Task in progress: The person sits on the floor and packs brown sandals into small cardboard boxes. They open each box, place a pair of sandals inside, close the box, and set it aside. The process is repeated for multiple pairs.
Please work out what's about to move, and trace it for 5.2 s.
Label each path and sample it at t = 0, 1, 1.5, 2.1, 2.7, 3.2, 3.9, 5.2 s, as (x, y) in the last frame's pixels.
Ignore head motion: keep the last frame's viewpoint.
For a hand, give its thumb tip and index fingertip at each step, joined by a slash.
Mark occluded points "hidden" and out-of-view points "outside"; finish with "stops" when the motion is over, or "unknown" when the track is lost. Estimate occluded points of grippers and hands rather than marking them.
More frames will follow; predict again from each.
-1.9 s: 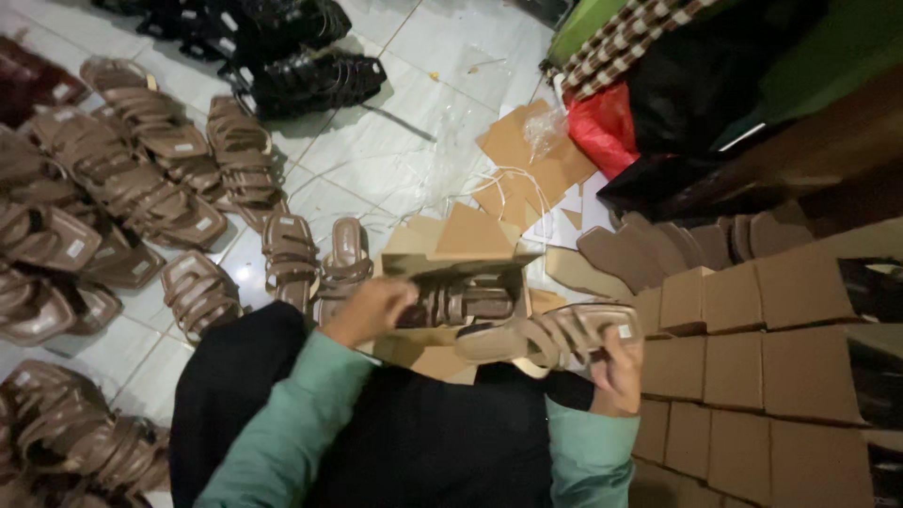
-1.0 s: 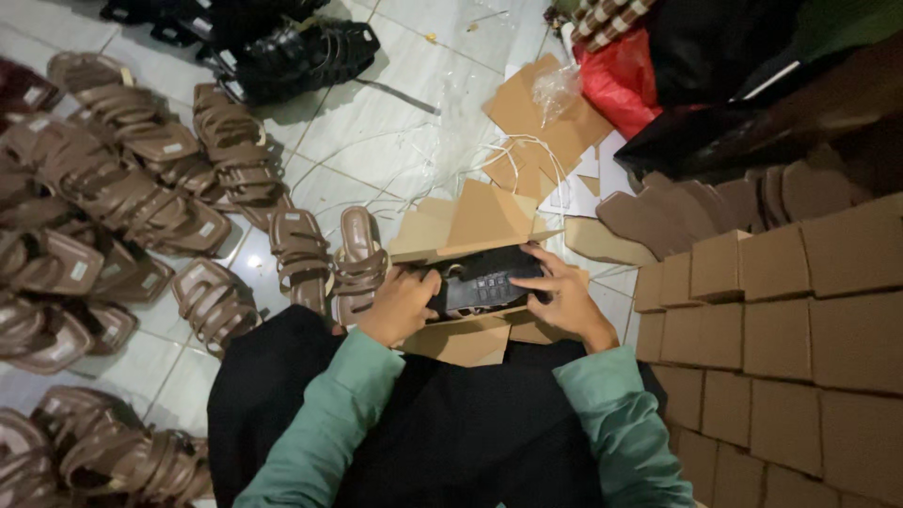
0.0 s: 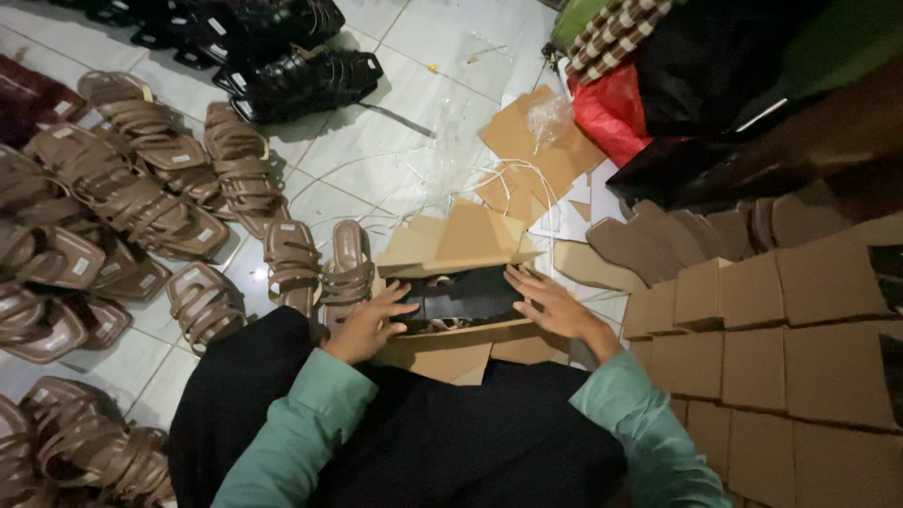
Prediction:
small cardboard box: (459, 296) (443, 301) (452, 290) (455, 292) (455, 280) outside outside hidden
brown strappy sandal: (460, 298) (433, 305) hidden hidden hidden hidden hidden hidden
small cardboard box: (454, 353) (454, 353) (454, 353) (454, 353) (454, 353) (480, 268) (586, 318) (477, 298)
left hand: (405, 329)/(418, 305) (419, 325)/(376, 278) (426, 333)/(426, 312) (426, 336)/(437, 320) (452, 351)/(456, 346) (477, 331)/(498, 310) (501, 375)/(518, 357) (444, 308)/(446, 303)
right hand: (515, 305)/(503, 273) (452, 290)/(441, 268) (493, 320)/(468, 296) (500, 328)/(480, 310) (457, 310)/(451, 239) outside outside (510, 309)/(516, 290)

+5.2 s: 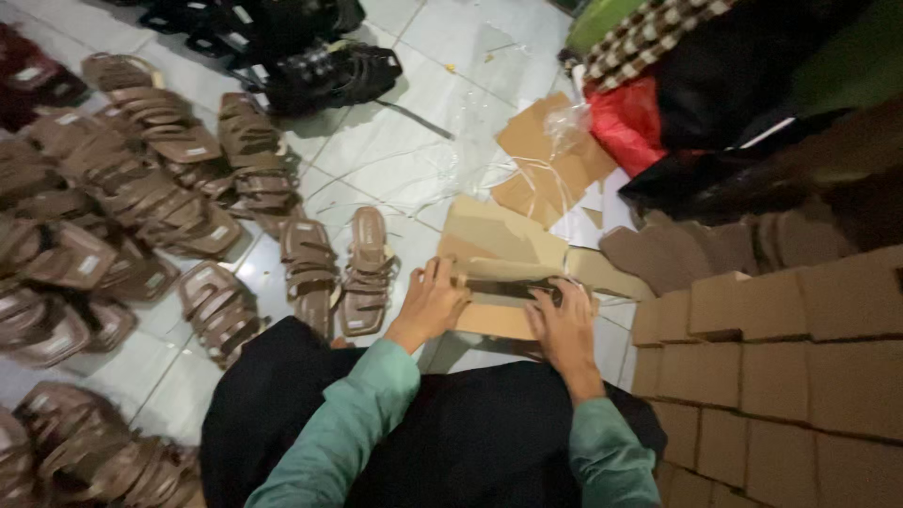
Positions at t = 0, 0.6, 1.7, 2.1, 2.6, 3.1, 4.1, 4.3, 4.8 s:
small cardboard box: (505, 296) (508, 298) (512, 309) (514, 300) (528, 299) (516, 304) (494, 281) (486, 278) (503, 241)
left hand: (466, 305)/(468, 300) (463, 306)/(472, 305) (456, 310)/(495, 304) (461, 306)/(501, 300) (463, 282)/(486, 259) (465, 328)/(484, 296) (409, 237)/(406, 228) (430, 230)/(430, 234) (416, 238)/(419, 240)
right hand: (533, 308)/(540, 290) (539, 324)/(541, 309) (564, 289)/(567, 287) (562, 300)/(560, 294) (564, 300)/(553, 289) (555, 321)/(532, 282) (541, 324)/(569, 298) (521, 338)/(516, 324) (593, 263)/(586, 262)

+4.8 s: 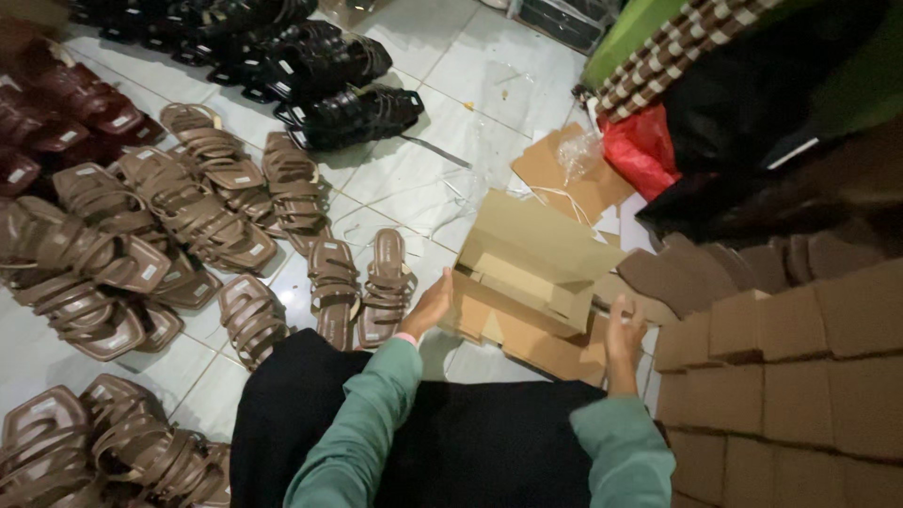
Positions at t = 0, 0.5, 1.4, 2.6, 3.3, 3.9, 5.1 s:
small cardboard box: (529, 271) (492, 320) (495, 329) stops
brown strappy sandal: (333, 289) (333, 289) (348, 290) (554, 375) (629, 353) (620, 351) (496, 341)
brown strappy sandal: (385, 286) (385, 286) (361, 275) (486, 317) (497, 315) (465, 318) hidden
left hand: (449, 270)/(452, 273) (421, 329)/(415, 335) (374, 281)/(347, 272) (589, 330)/(586, 297) (519, 362)/(526, 320) (498, 364)/(497, 345) (446, 348)/(443, 314)
right hand: (622, 297)/(617, 296) (552, 333)/(547, 332) (582, 316)/(598, 302) (586, 332)/(568, 320) (670, 341)/(635, 322) (665, 335)/(632, 312) (563, 336)/(558, 318)

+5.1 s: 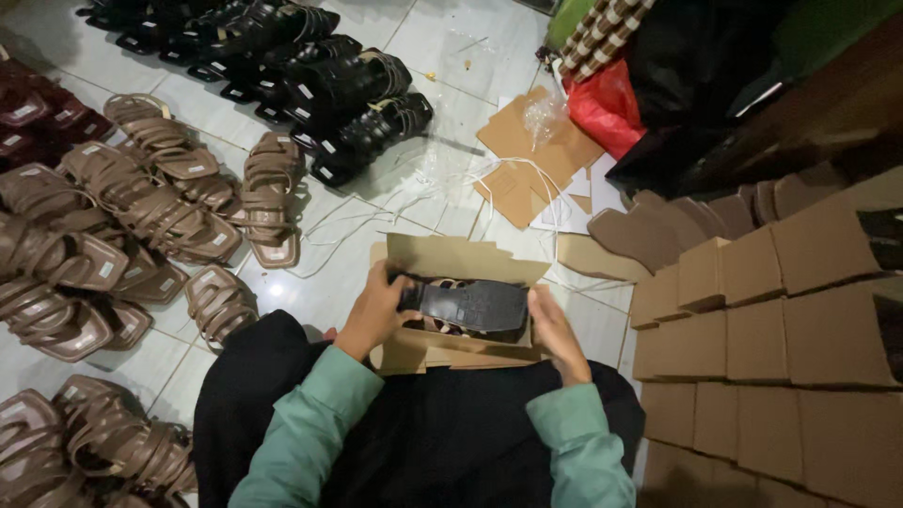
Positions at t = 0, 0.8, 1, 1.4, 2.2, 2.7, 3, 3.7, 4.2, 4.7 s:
small cardboard box: (460, 296) (433, 289) (431, 289) (436, 290) (438, 296) (435, 295) (434, 299) (434, 298) (434, 302) (428, 308)
brown strappy sandal: (466, 306) (429, 293) (421, 290) (436, 297) (438, 306) stops
left hand: (418, 319)/(411, 285) (372, 307)/(388, 277) (366, 307)/(384, 277) (387, 313)/(394, 282) (377, 313)/(370, 277) (373, 323)/(366, 283) (385, 326)/(370, 287) (389, 329)/(373, 286) (387, 329)/(371, 283) (386, 336)/(368, 296)
right hand: (531, 294)/(528, 277) (510, 299)/(503, 283) (503, 308)/(500, 288) (525, 293)/(525, 280) (501, 324)/(505, 291) (498, 333)/(482, 289) (490, 332)/(481, 291) (482, 328)/(481, 312) (483, 313)/(481, 293) (478, 311)/(474, 292)

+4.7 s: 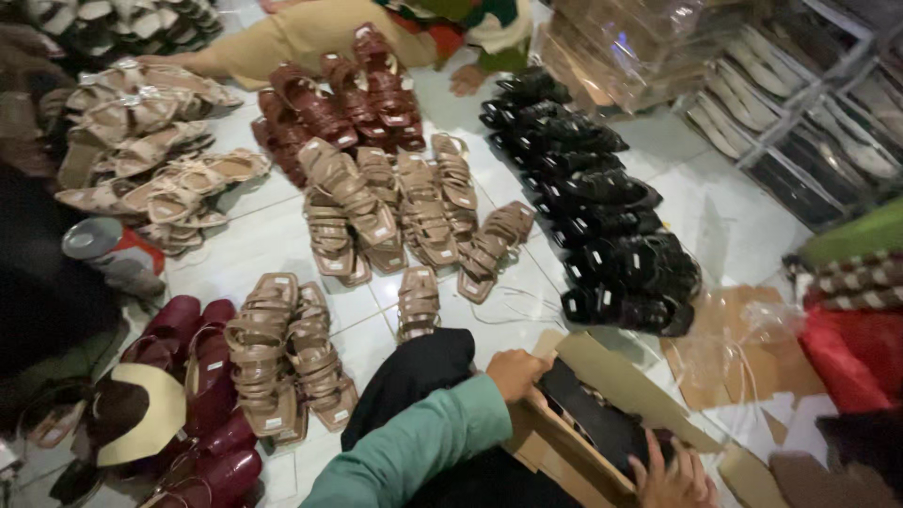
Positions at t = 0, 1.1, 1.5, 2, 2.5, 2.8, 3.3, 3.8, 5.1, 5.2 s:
small cardboard box: (607, 416) (603, 418) (617, 420) (607, 420) (605, 416) (603, 416) (625, 416) (685, 431) outside outside
small cardboard box: (557, 459) (557, 459) (557, 459) (557, 459) (557, 459) (557, 459) (557, 459) (557, 459) (663, 436) (673, 437)
left hand: (544, 409)/(550, 367) (549, 404)/(569, 355) (557, 421)/(574, 414) (548, 424)/(580, 430) (550, 437)/(572, 429) (548, 433)/(579, 423) (560, 425)/(578, 419) (588, 446)/(594, 441) (588, 479)/(625, 442) (585, 491)/(624, 451)
right hand: (635, 455)/(647, 435) (617, 445)/(614, 417) (616, 459)/(612, 429) (609, 466)/(605, 434) (611, 459)/(610, 432) (606, 462)/(608, 428) (629, 474)/(619, 434) (640, 451)/(681, 399) outside outside

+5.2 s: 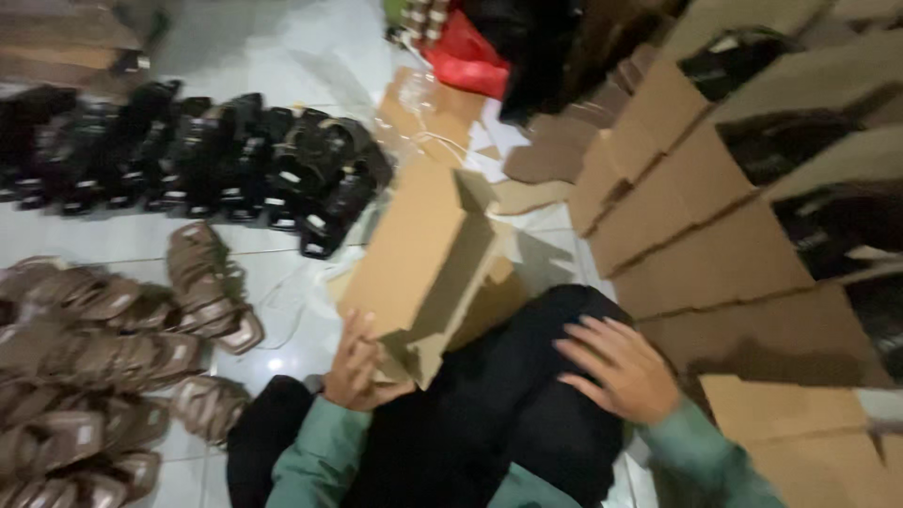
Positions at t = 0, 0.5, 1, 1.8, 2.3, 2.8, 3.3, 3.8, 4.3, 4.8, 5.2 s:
small cardboard box: (420, 271) (421, 318) (442, 316) (441, 316) (406, 294) (399, 300) (401, 302) (402, 306) (404, 331) (364, 326) (364, 326)
brown strappy sandal: (209, 406) (209, 406) (209, 406) (209, 406) (209, 406) (209, 406) (234, 379) (250, 338) (283, 333) (489, 285) (440, 275)
brown strappy sandal: hidden hidden hidden hidden hidden hidden hidden (245, 334) (256, 331) (387, 340) (354, 357)
left hand: (414, 384)/(382, 351) (367, 319)/(346, 287) (391, 343)/(394, 332) (404, 337)/(402, 327) (329, 296)/(330, 287) (232, 367)/(204, 392) (243, 388)/(219, 418) (262, 360)/(232, 384) (192, 392)/(182, 391) (388, 331)/(380, 327) (401, 318)/(383, 304)
right hand: (576, 384)/(575, 350) (426, 301)/(439, 287) (456, 306)/(453, 292) (461, 305)/(466, 269) (465, 312)/(465, 277) (445, 325)/(440, 291) (450, 321)/(446, 294) (455, 322)/(450, 292) (448, 301)/(448, 274) (494, 260)/(475, 246) (472, 259)/(475, 262)

